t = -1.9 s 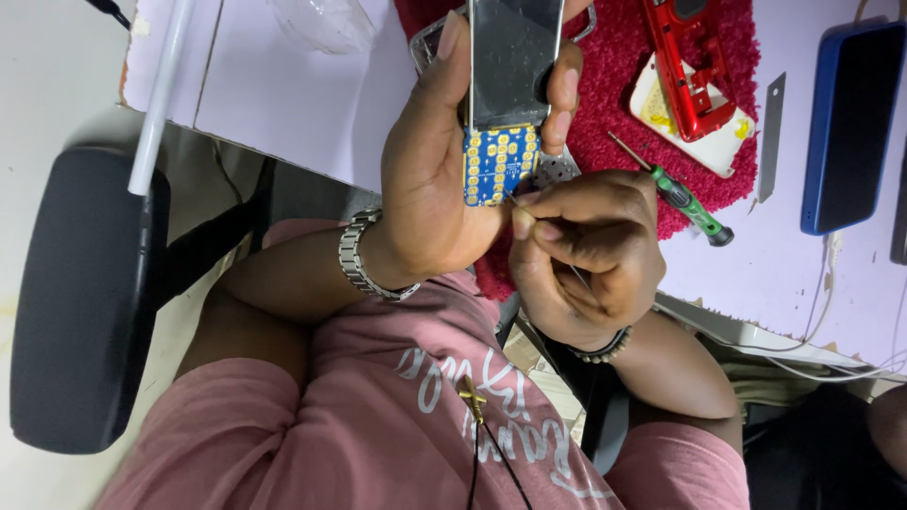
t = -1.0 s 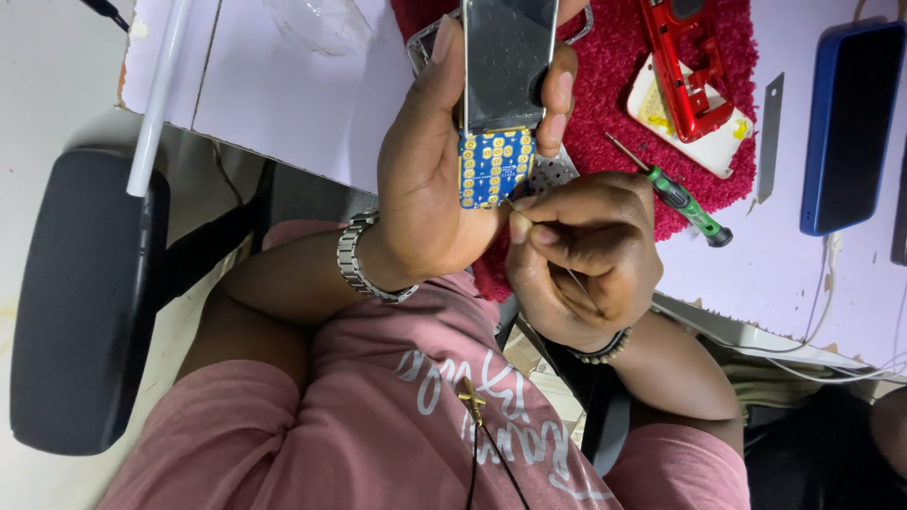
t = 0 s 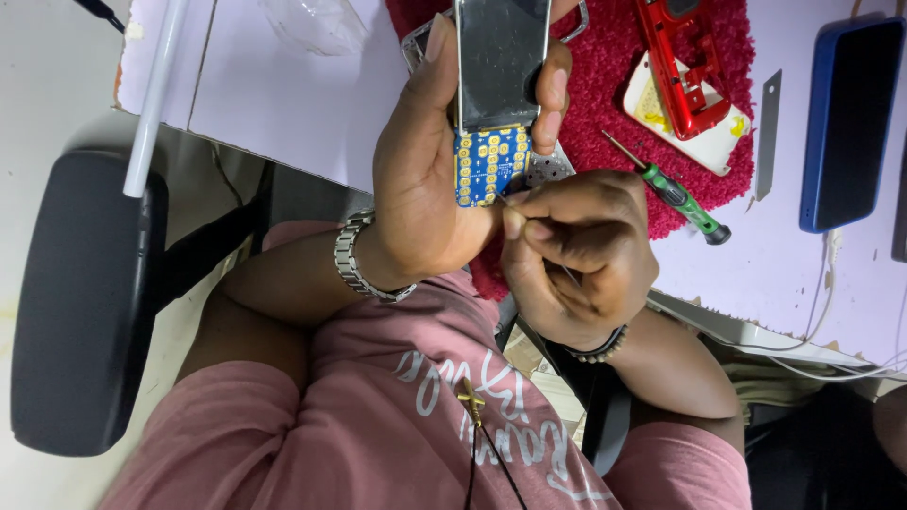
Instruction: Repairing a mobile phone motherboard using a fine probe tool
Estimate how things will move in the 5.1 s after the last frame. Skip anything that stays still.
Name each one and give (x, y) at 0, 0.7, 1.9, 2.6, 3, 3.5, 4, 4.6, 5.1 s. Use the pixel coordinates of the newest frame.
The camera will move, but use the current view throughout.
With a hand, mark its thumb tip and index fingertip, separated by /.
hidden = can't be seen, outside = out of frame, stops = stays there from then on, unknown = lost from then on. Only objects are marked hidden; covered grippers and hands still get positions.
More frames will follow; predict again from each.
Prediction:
left hand: (435, 30)/(562, 16) (437, 31)/(571, 3) (434, 32)/(572, 4) (435, 31)/(570, 10) (433, 31)/(565, 15) (432, 32)/(566, 10) (433, 34)/(566, 9) (434, 30)/(569, 5) (437, 28)/outside

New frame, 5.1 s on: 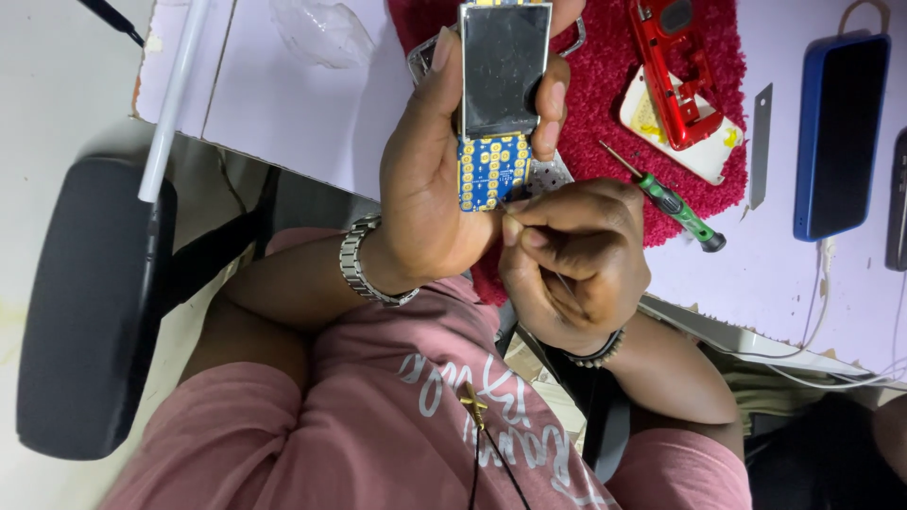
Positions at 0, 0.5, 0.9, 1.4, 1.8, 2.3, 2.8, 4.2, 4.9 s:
left hand: (444, 40)/(574, 12) (437, 43)/(565, 22) (442, 41)/(532, 95) (450, 46)/(581, 14) stops

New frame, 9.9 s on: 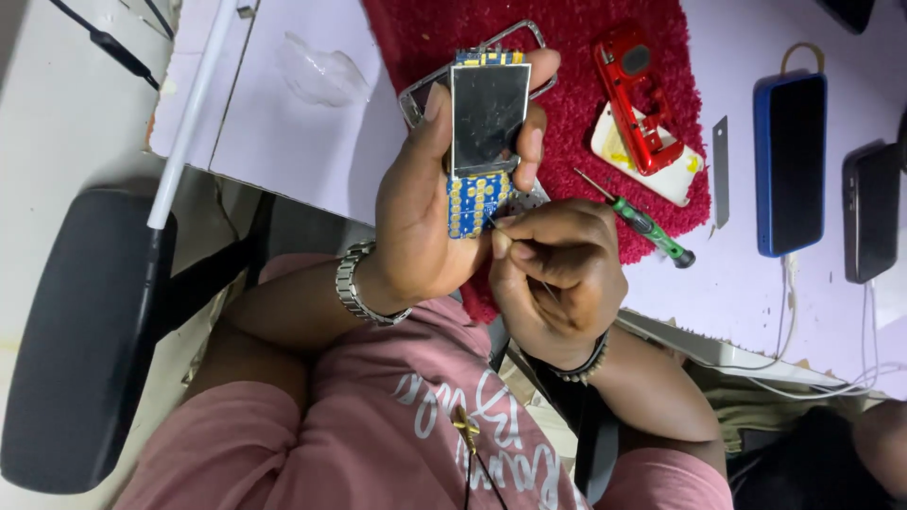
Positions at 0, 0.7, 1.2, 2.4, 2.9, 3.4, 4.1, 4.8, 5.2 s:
blue phone motherboard with screen: (485, 143) (484, 140) (483, 140) (482, 143) (482, 141) (484, 145) (531, 193) (489, 167) (479, 162)
thin metal probe tool: (527, 261) (521, 262) (521, 261) (519, 264) (518, 266) (543, 281) (595, 312) (582, 265) (563, 245)
left hand: (437, 93)/(550, 61) (434, 97)/(549, 62) (428, 94)/(547, 58) (432, 95)/(543, 59) (432, 96)/(546, 58) (431, 94)/(552, 62) (505, 135)/(599, 121) (444, 112)/(558, 93) (434, 114)/(544, 95)
right hand: (507, 242)/(529, 265) (500, 236)/(526, 268) (501, 237)/(527, 269) (497, 240)/(526, 277) (495, 241)/(525, 277) (513, 249)/(544, 277) (564, 287)/(603, 308) (639, 301)/(602, 270) (524, 313)/(522, 259)

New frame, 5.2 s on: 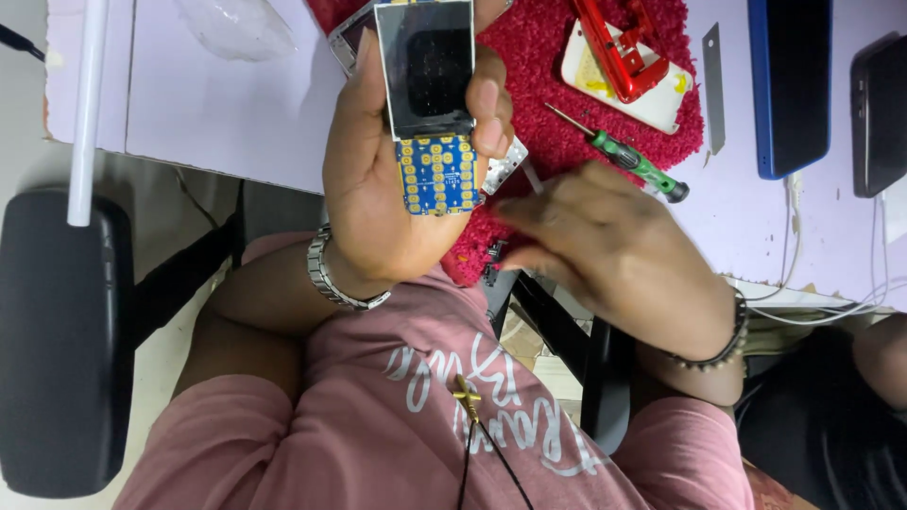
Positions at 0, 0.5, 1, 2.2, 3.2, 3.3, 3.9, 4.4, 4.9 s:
thin metal probe tool: (539, 188) (532, 191) (518, 203) (691, 196) (538, 205) (537, 212) (541, 239) (531, 235) (529, 238)
small black plastic phone part: (492, 262) (492, 262) (491, 270) (531, 66) stops
left hand: (368, 48)/(496, 11) (382, 43)/(496, 18) (384, 45)/(485, 45) (356, 57)/(496, 0) (365, 61)/outside (371, 59)/outside (365, 56)/outside stops
right hand: (503, 268)/(496, 210) (540, 237)/(497, 220) (506, 257)/(506, 244) (651, 176)/(811, 74) (496, 193)/(512, 189) (497, 199)/(516, 194) (511, 220)/(511, 208) stops

